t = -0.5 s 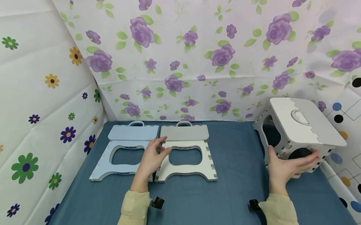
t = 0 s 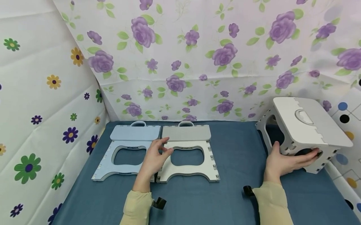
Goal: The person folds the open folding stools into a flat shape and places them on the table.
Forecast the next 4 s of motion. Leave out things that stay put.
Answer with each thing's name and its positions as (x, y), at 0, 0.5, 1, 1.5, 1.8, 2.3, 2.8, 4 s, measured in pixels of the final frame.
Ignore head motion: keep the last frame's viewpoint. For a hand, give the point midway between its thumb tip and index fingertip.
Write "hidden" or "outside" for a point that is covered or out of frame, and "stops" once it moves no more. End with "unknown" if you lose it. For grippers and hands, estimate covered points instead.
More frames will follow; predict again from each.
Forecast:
white and gray folding stool: (302, 133) (301, 133) (293, 131) (281, 131) (275, 132) (270, 136) (268, 136) (267, 139)
left hand: (169, 143) (169, 143) (171, 143) (173, 143) (175, 144) (181, 147) (200, 152) (224, 156)
right hand: (294, 144) (293, 147) (290, 147) (284, 147) (282, 148) (278, 151) (281, 150) (284, 153)

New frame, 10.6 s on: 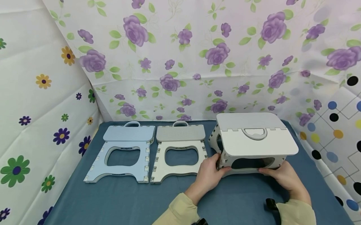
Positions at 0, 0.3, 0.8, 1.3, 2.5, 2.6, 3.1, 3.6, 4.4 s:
white and gray folding stool: (253, 142) (252, 142) (253, 143) (253, 143) (253, 143) (257, 151) (254, 149) stops
left hand: (225, 161) (225, 161) (224, 161) (224, 160) (224, 162) (223, 161) (221, 158) (218, 158) (216, 152)

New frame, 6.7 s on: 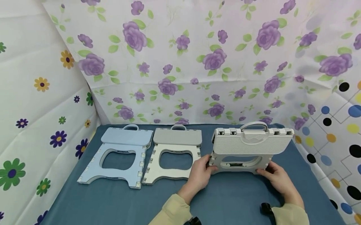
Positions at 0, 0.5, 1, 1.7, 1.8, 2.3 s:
white and gray folding stool: (248, 149) (248, 146) (240, 144) (238, 151) (238, 152) hidden
right hand: (253, 160) (254, 162) (257, 161) (262, 168) (262, 168) unknown

